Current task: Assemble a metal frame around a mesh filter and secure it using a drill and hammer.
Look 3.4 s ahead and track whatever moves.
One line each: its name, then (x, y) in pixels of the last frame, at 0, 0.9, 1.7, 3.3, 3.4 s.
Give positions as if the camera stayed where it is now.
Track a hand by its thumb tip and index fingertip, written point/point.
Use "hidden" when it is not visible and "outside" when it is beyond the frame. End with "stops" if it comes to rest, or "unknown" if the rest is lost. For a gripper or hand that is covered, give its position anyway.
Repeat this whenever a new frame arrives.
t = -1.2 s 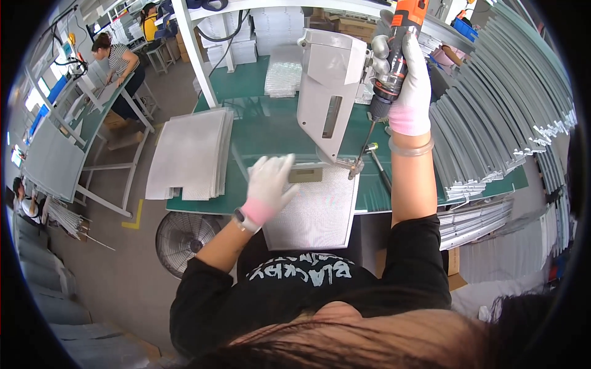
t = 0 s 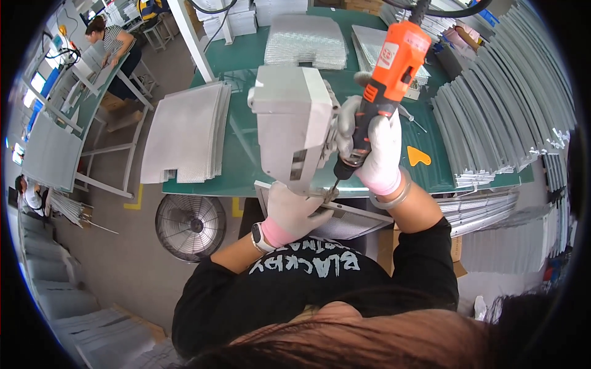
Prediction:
orange electric screwdriver with grey screw feeder: (346, 115) (360, 86) (350, 15) stops
metal-framed mesh filter: (332, 218) (333, 212) (307, 168) (312, 169) (313, 170)
small hammer with black handle: (388, 150) (388, 150) (388, 150) (358, 132) (359, 131)
left hand: (328, 209)/(328, 194) (328, 202)/(329, 184) (268, 172)/(264, 155) (268, 229)/(275, 227) (268, 229)/(275, 227)
right hand: (390, 111)/(358, 71) (405, 62)/(375, 46) (417, 157)/(428, 137) (370, 160)/(370, 139) (369, 159)/(370, 138)

